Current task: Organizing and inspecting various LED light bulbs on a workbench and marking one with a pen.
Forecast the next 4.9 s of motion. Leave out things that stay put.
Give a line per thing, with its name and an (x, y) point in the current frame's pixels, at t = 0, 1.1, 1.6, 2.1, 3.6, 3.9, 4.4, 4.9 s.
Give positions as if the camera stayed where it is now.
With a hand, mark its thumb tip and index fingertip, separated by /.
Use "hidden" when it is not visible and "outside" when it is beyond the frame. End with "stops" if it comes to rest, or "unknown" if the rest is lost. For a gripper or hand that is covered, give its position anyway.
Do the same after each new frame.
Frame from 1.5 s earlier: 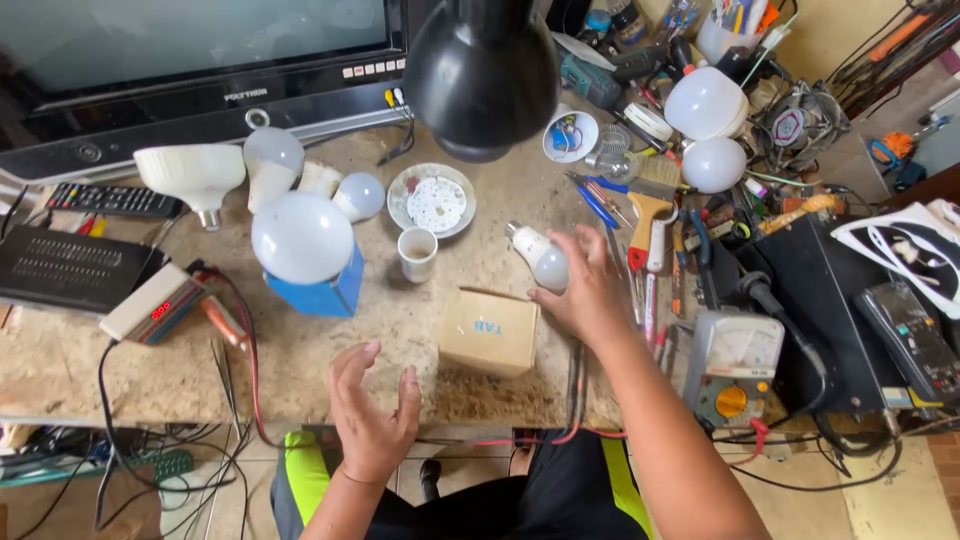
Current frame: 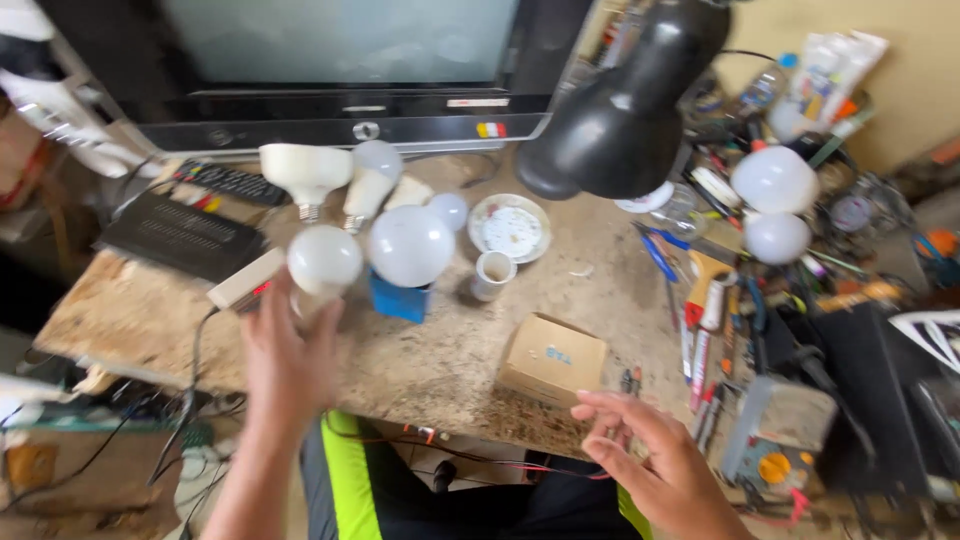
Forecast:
medium white LED bulb with handwriting: (322, 267) (350, 229) stops
medium white LED bulb: (775, 235) (767, 234) (782, 238) (691, 253) (646, 250) stops
large cylindrical LED bulb: (774, 181) (774, 181) (774, 181) (774, 181) (824, 256) (727, 347) (629, 385) (644, 398)
small brown cardboard box: (555, 361) (555, 361) (555, 361) (555, 361) (643, 287) (668, 299) stops
left hand: (338, 306)/(291, 266) (359, 243)/(352, 210) (338, 268)/(344, 206) unknown
right hand: (593, 443)/(578, 399) (746, 243)/(786, 217) (779, 261)/(790, 218) (708, 291)/(694, 244) (869, 261)/(882, 224) (759, 345)/(773, 315) (701, 365)/(674, 338) (708, 373)/(665, 353)

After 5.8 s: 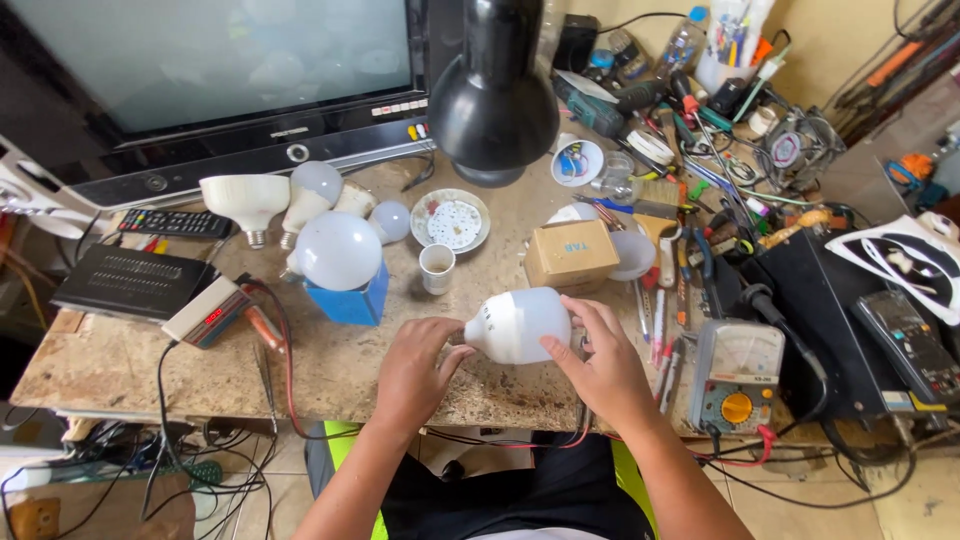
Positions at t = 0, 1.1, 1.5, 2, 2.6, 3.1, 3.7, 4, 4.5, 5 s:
black desk lamp: (494, 98) (497, 65) (492, 79) (485, 87) (483, 92) (493, 94) (500, 93) (490, 103) stops
bulb wrapped in black tape: hidden (499, 156) (497, 168) (487, 169) (488, 174) (489, 179) (534, 213) (560, 266) (511, 340) (497, 365)
left hand: (471, 353)/(465, 328) outside/(459, 13) (523, 14)/(447, 23) (519, 18)/(441, 26) (517, 23)/(438, 22) (523, 28)/(445, 36) (527, 41)/(462, 37) (465, 203)/(432, 182) (510, 339)/(506, 306) (525, 369)/(496, 306)
right hand: (541, 337)/(562, 302) (541, 134)/(471, 143) (511, 138)/(480, 126) (511, 143)/(462, 145) (512, 148)/(479, 122) (537, 131)/(480, 128) (519, 251)/(542, 187) (541, 316)/(577, 242) (500, 393)/(531, 332) (519, 420)/(537, 348)

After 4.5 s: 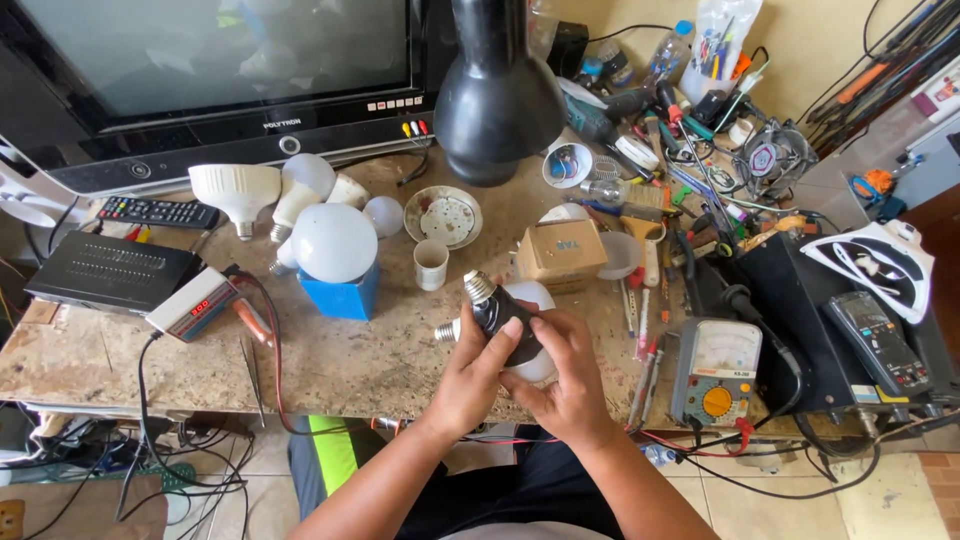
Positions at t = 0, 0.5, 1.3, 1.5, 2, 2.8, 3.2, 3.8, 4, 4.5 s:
bulb wrapped in black tape: (510, 327) (499, 349) (519, 342) (520, 349) (525, 342) (532, 361) (521, 364) (605, 331) (637, 321) (590, 346)
left hand: (509, 326)/(504, 294) (527, 352)/(497, 292) (534, 363)/(534, 327) (533, 364)/(537, 342) (528, 356)/(539, 342) (555, 405)/(495, 314) (539, 394)/(470, 328) (409, 356)/(354, 332) (357, 334)/(284, 321) (376, 294)/(290, 264)
right hand: (499, 378)/(531, 318) (521, 401)/(537, 333) (507, 380)/(552, 337) (502, 387)/(552, 343) (505, 377)/(559, 340) (508, 369)/(538, 322) (510, 376)/(524, 323) (600, 333)/(599, 294) (663, 314)/(628, 297) (603, 344)/(586, 308)

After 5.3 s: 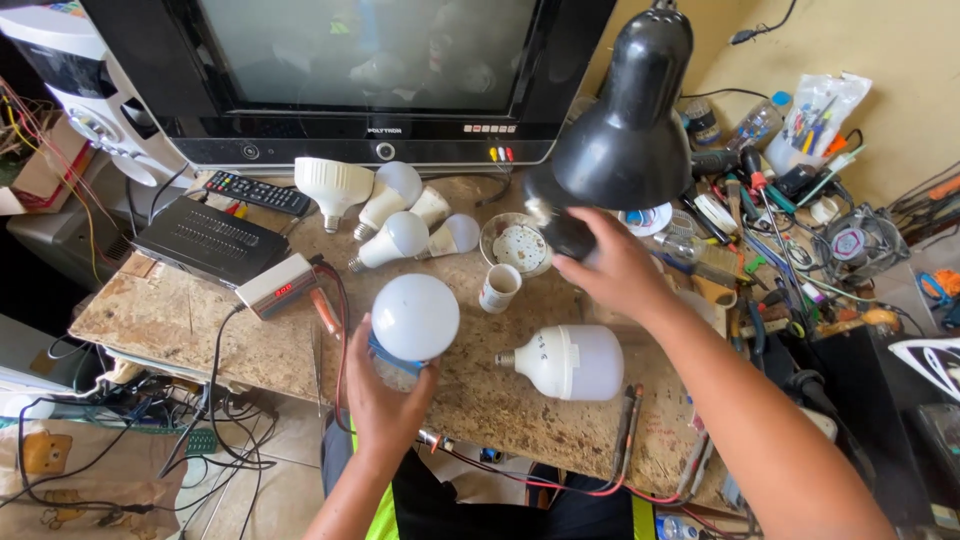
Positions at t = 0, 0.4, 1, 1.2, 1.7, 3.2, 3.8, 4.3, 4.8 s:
bulb wrapped in black tape: (566, 234) (469, 183) (463, 194) (463, 194) (463, 194) (462, 200) (482, 186) (476, 225) (471, 223)
blue open bulb carton: (396, 357) (412, 362) (409, 357) (413, 369) (422, 364) stops
large round globe LED bulb: (415, 316) (435, 318) (436, 321) stops
left hand: (429, 363)/(364, 320) (443, 368)/(380, 327) (445, 374)/(384, 334) (445, 373)/(388, 334) stops
right hand: (559, 259)/(569, 213) (454, 183)/(477, 161) (472, 248)/(490, 184) (483, 256)/(501, 183) (435, 268)/(389, 222) (456, 175)/(482, 197) (476, 204)/(494, 184) (450, 221)/(426, 200) (449, 232)/(428, 206)

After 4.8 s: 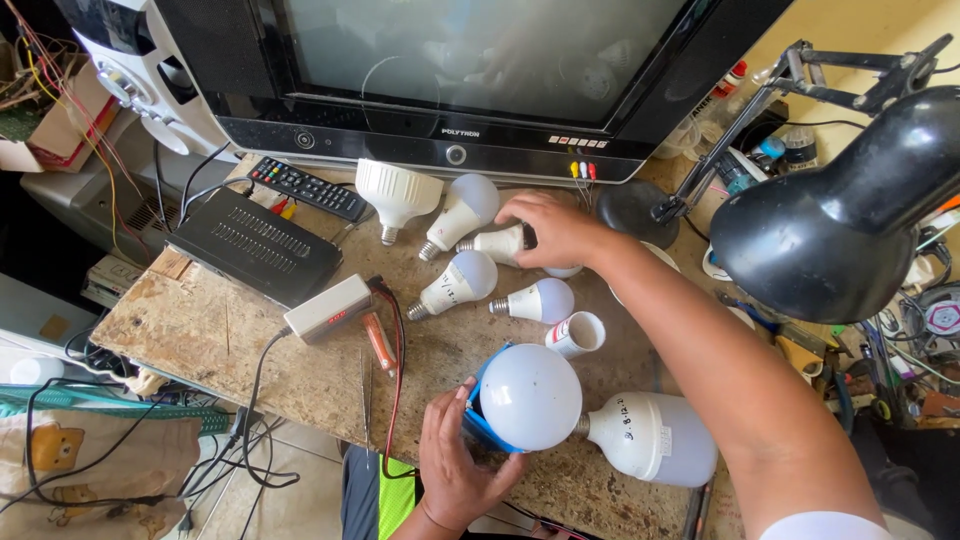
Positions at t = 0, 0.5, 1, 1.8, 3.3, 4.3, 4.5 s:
bulb wrapped in black tape: (549, 255) (548, 245) (563, 222) (544, 222) (536, 224) stops
blue open bulb carton: (482, 417) (479, 414) (478, 416) (439, 458) (443, 453) (451, 438) (449, 431)
large round globe LED bulb: (530, 396) (528, 393) (529, 392) (477, 422) (473, 405) (476, 385) (471, 377)
small white LED bulb: (538, 301) (538, 301) (538, 301) (538, 301) (551, 293) (626, 260) (626, 267)
cream bulb housing without dome: (499, 245) (495, 225) stops
left hand: (520, 445)/(464, 390) (519, 443)/(462, 392) (517, 443)/(462, 391) (501, 477)/(423, 426) (499, 465)/(419, 418) (501, 451)/(426, 413) (500, 447)/(421, 413)
right hand: (520, 259)/(497, 224) (530, 260)/(545, 199) (577, 250)/(574, 206) (536, 245)/(539, 212) (563, 307)/(535, 268) (603, 291)/(605, 233) (606, 295)/(606, 241)

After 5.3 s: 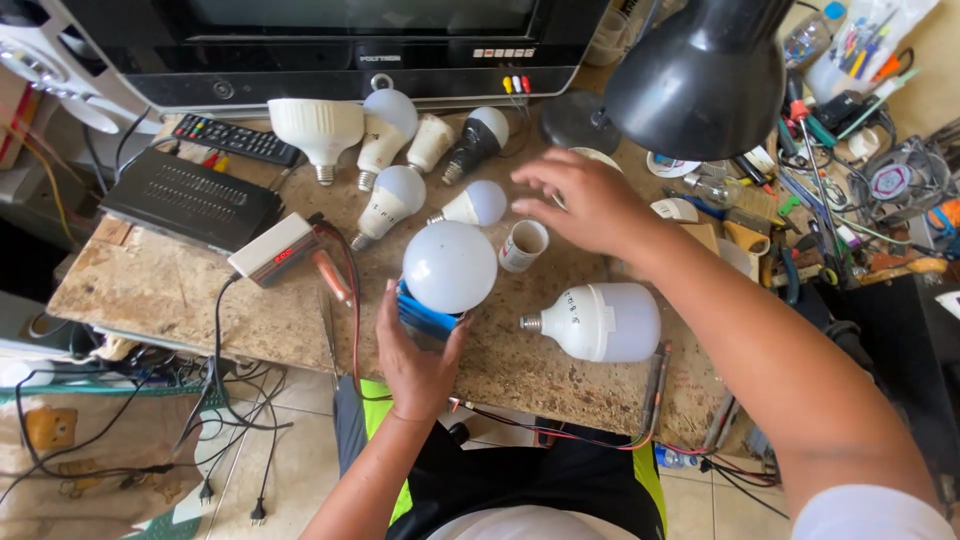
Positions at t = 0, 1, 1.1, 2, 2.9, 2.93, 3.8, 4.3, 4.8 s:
large cylindrical LED bulb: (600, 321) (600, 321) (600, 321) (596, 321) (803, 152) (798, 139) (760, 108) (724, 113) (725, 122)
black desk lamp: (699, 75) (699, 75) (699, 75) (699, 75) outside outside outside outside outside
blue open bulb carton: (426, 318) (433, 281) (439, 282) (395, 271) (395, 271) (395, 271) hidden hidden hidden
large round globe LED bulb: (450, 267) (583, 263) (571, 264) (404, 222) stops
left hand: (465, 322)/(389, 288) (458, 319)/(388, 296) (460, 320)/(392, 297) (577, 300)/(489, 255) outside outside outside outside outside
right hand: (519, 207)/(512, 182) (678, 256)/(591, 266) (651, 271)/(584, 257) (630, 373)/(612, 300) (783, 235)/outside (775, 218)/outside (781, 172)/(893, 101) (860, 157)/(730, 108) (795, 178)/(770, 116)

